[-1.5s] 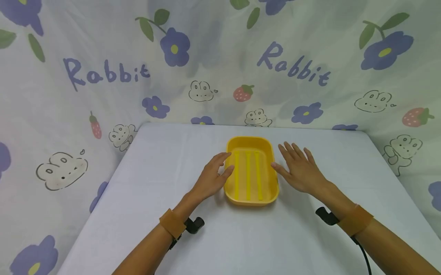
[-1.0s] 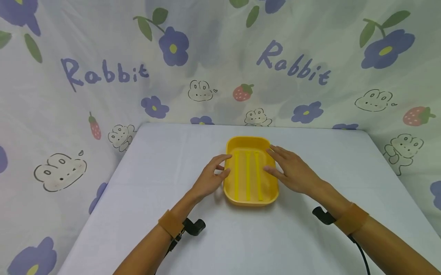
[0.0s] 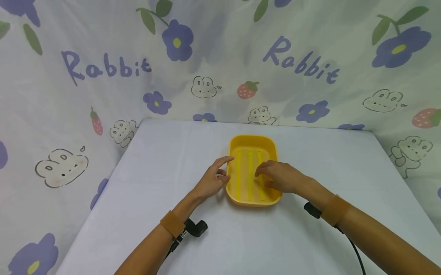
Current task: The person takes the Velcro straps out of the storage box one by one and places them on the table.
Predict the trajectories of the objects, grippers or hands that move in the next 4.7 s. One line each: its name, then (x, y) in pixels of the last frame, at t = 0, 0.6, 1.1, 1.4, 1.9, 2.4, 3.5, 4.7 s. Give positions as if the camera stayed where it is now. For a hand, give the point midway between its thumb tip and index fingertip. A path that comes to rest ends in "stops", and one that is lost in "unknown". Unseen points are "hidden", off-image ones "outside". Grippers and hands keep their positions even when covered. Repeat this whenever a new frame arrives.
yellow Velcro strap: (261, 176) (260, 176) (265, 177) (267, 177) (266, 179) (256, 181) (279, 153) (315, 165)
right hand: (254, 182) (251, 183) (253, 185) (256, 187) (258, 190) (253, 185) (270, 144) (307, 154)

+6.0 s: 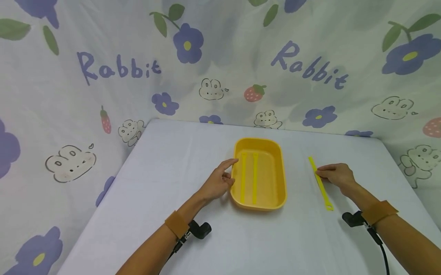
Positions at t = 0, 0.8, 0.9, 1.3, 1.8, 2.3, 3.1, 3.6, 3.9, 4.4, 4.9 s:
right hand: (312, 171) (314, 173) (314, 173) (313, 174) (308, 165) (296, 158) (270, 158) (256, 172) (251, 177) (247, 186) (248, 190)

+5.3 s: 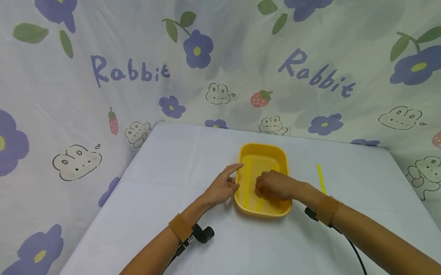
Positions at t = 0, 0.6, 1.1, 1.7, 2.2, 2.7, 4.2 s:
yellow Velcro strap: (265, 188) (268, 191) (265, 189) (266, 173) (275, 170) (291, 167) (309, 188)
right hand: (254, 198) (255, 199) (254, 195) (254, 175) (266, 157) (284, 154) (304, 176)

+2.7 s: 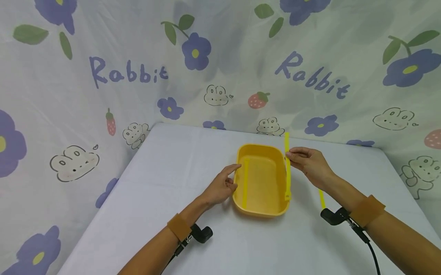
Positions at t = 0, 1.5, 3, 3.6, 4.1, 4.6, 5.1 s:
yellow Velcro strap: (288, 167) (306, 188) stops
right hand: (281, 154) (301, 176) (303, 181) (303, 180) (303, 179) (300, 171) (287, 163)

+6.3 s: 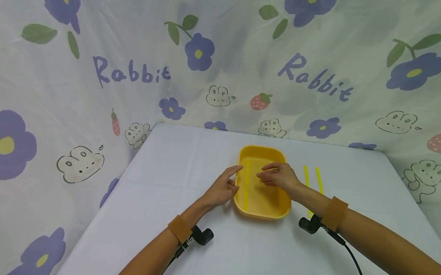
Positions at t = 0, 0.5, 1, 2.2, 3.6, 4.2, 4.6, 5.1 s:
yellow Velcro strap: (247, 185) (247, 185) (247, 185) (246, 185) (256, 176) (266, 176) (270, 164) (284, 160)
right hand: (254, 172) (246, 184) (241, 187) (239, 188) (250, 170) (256, 165) (265, 159) (278, 158)

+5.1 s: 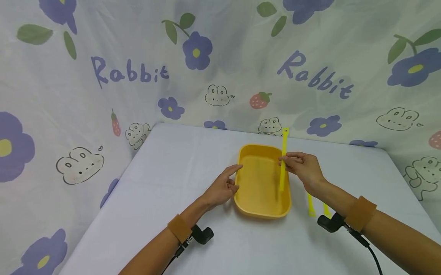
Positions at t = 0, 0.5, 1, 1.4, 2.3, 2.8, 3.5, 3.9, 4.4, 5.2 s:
yellow Velcro strap: (283, 160) (291, 159) (298, 160) (306, 163) (307, 181) (301, 189) (297, 189) (295, 189) stops
right hand: (278, 157) (285, 156) (289, 157) (300, 165) (301, 182) (295, 189) (290, 188) (288, 189) (284, 190) (287, 187)

